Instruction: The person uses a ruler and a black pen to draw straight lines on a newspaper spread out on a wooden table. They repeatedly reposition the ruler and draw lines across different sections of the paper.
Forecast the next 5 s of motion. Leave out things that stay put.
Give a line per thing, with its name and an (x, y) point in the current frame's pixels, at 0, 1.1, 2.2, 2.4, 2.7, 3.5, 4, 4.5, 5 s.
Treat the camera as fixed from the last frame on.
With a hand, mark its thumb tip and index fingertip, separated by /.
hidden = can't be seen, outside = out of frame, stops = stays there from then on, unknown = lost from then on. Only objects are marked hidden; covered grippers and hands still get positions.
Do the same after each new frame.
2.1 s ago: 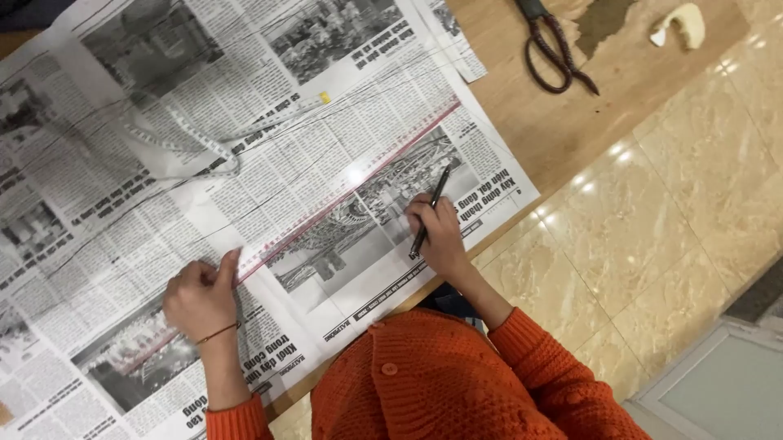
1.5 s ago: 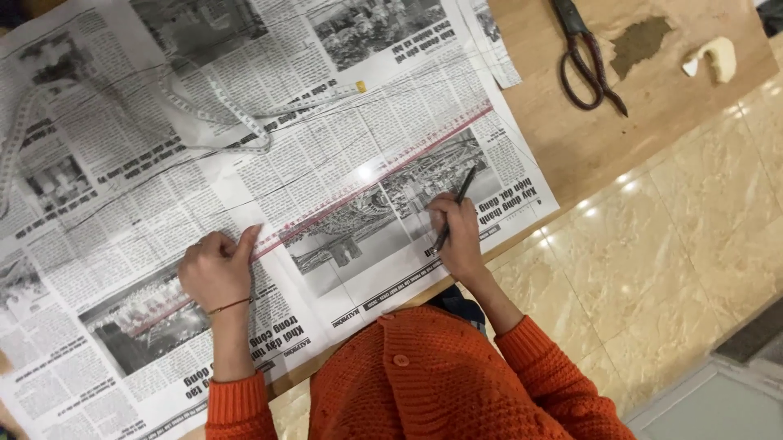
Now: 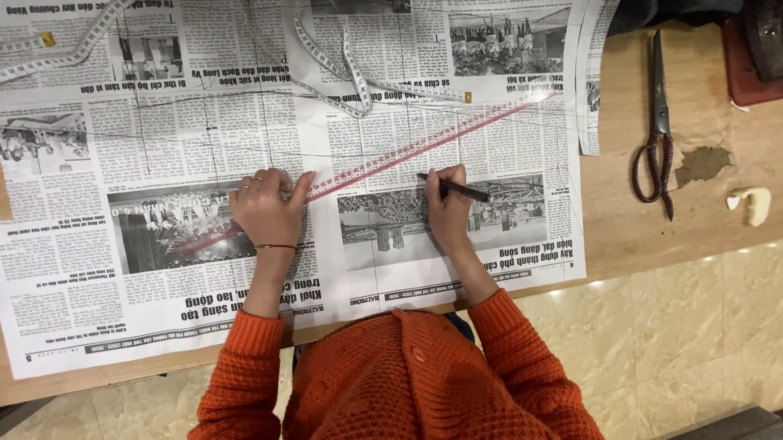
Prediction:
transparent red ruler: (365, 169) (363, 167) (383, 206) (373, 204) (372, 201) (373, 197) (376, 195) stops
black pen: (455, 188) (462, 186) (448, 242) (475, 233) (539, 199) (532, 200) (537, 200) stops
left hand: (315, 173)/(286, 192) (314, 172)/(286, 193) (341, 196)/(306, 204) (330, 193)/(299, 204) (315, 192)/(288, 206) (311, 184)/(280, 202) (315, 186)/(284, 196) (320, 181)/(286, 195) (320, 182)/(287, 194)
right hand: (432, 172)/(432, 183) (442, 170)/(441, 182) (436, 226)/(430, 218) (459, 214)/(463, 212) (531, 183)/(533, 190) stops

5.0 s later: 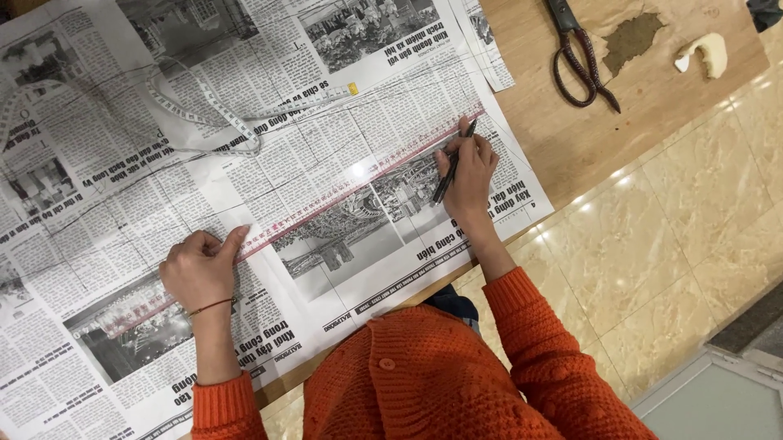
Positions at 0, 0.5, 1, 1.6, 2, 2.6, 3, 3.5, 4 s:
transparent red ruler: (295, 218) (307, 210) (379, 242) (523, 289) (492, 256) (178, 416) (430, 256) (435, 303) (418, 337)
black pen: (455, 160) (469, 168) (447, 268) (597, 298) (443, 346) (460, 282) (496, 184) (422, 210) (424, 200)
left hand: (245, 228)/(218, 253) (237, 238)/(224, 260) (355, 292)/(333, 303) (397, 336)/(383, 324) (398, 345)/(394, 338) (271, 412)/(301, 372) (448, 341)/(447, 341) (462, 349)/(464, 344) (420, 339)/(401, 328)
right hand: (435, 149)/(449, 153) (453, 148)/(460, 147) (435, 258)/(418, 236) (593, 276)/(587, 260) (413, 321)/(394, 327) (429, 290)/(408, 273) (467, 187)/(440, 184) (403, 225)/(394, 217) (405, 216)/(399, 209)

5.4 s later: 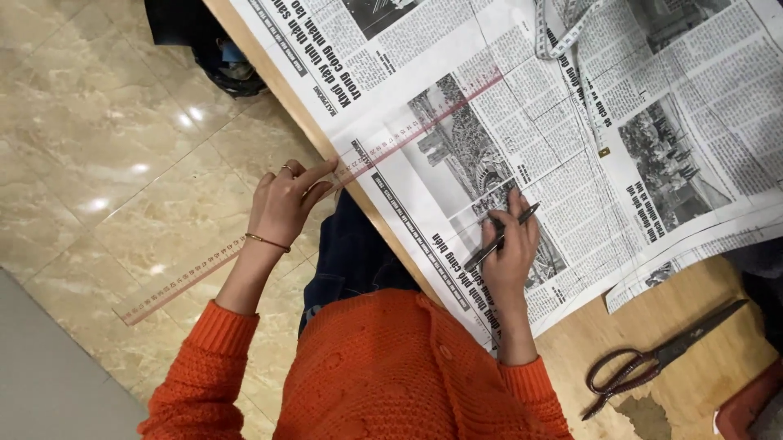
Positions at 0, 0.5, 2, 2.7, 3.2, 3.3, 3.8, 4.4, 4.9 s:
transparent red ruler: (311, 193) (312, 195) (324, 288) (311, 188) stops
left hand: (328, 186)/(332, 166) (330, 186)/(332, 167) (334, 294)/(342, 269) (330, 175)/(333, 155) (330, 180)/(333, 161) stops
right hand: (484, 220)/(488, 214) (494, 219)/(490, 214) (504, 223)/(503, 211) stops

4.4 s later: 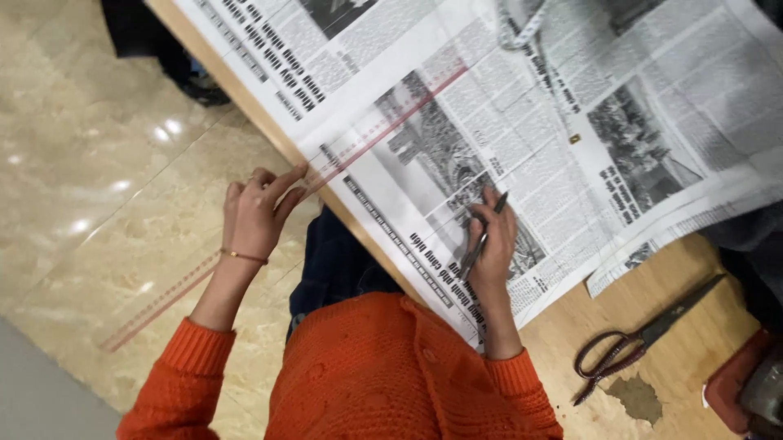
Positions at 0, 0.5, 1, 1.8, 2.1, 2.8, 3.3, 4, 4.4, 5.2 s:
transparent red ruler: (286, 202) (283, 201) (287, 200) (310, 298) (304, 302) (283, 317) (283, 318) (284, 316) (236, 249) outside
black pen: (483, 236) (484, 235) (483, 236) (493, 242) (493, 244) (492, 242) (498, 233) (500, 205) (503, 242) outside
left hand: (302, 192)/(305, 171) (304, 190)/(305, 171) (303, 191)/(304, 171) (319, 301)/(329, 276) (314, 303)/(322, 279) (297, 312)/(304, 292) (293, 311)/(301, 289) (292, 311)/(301, 287) (238, 250)/(240, 225) outside
right hand: (472, 217)/(472, 206) (475, 216)/(473, 205) (473, 217)/(472, 205) (484, 228)/(484, 208) (484, 232)/(484, 208) (482, 231)/(484, 207) (478, 213)/(467, 205) (484, 191)/(471, 205) (487, 213)/(480, 204) outside

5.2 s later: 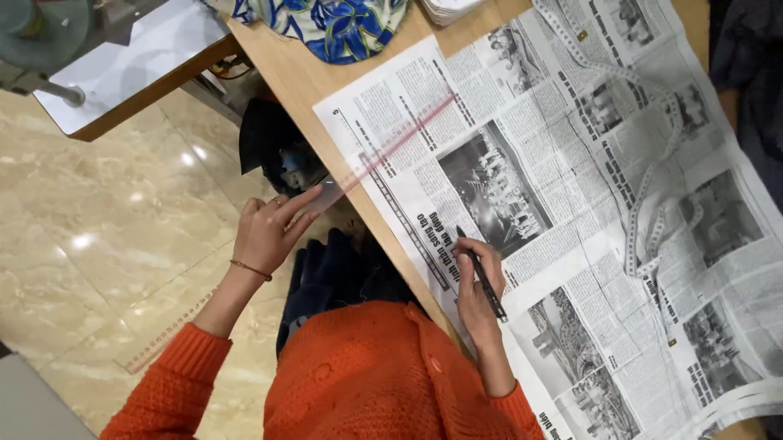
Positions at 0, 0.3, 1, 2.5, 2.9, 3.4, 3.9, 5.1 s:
transparent red ruler: (296, 220) (283, 208) (297, 215) (272, 245) (271, 245) (272, 246) (265, 248) hidden
black pen: (482, 275) (484, 248) (470, 236) (463, 225) (475, 201) (479, 159) (479, 157) (536, 321)
left hand: (315, 211)/(320, 189) (307, 197)/(315, 173) (320, 209)/(326, 186) (291, 239)/(298, 219) stops
right hand: (470, 254)/(462, 241) (469, 226)/(466, 217) (456, 226)/(458, 217) (465, 226)/(458, 217) (478, 205)/(473, 196) (487, 161)/(477, 153) (487, 157)/(478, 149) (458, 321)/(508, 288)

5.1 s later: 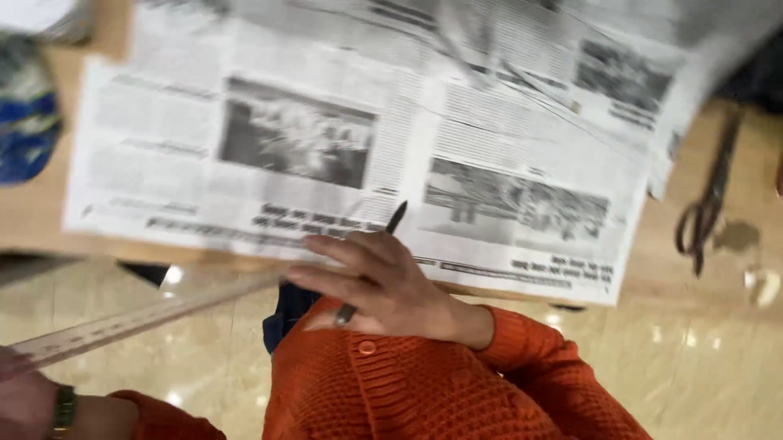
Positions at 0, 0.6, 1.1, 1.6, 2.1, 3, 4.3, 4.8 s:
transparent red ruler: hidden (356, 205) (365, 197) (362, 191) (361, 190) (383, 191) (378, 198) (380, 200)
black pen: (373, 260) (544, 244) (570, 241) (567, 240) (568, 239) (591, 253) stops
right hand: (308, 322)/(304, 271) (500, 249)/(511, 225) (521, 244)/(540, 219) (521, 243)/(540, 222) (522, 240)/(541, 220) (538, 250)/(563, 234) (529, 262)/(558, 243) (529, 265)/(557, 244)

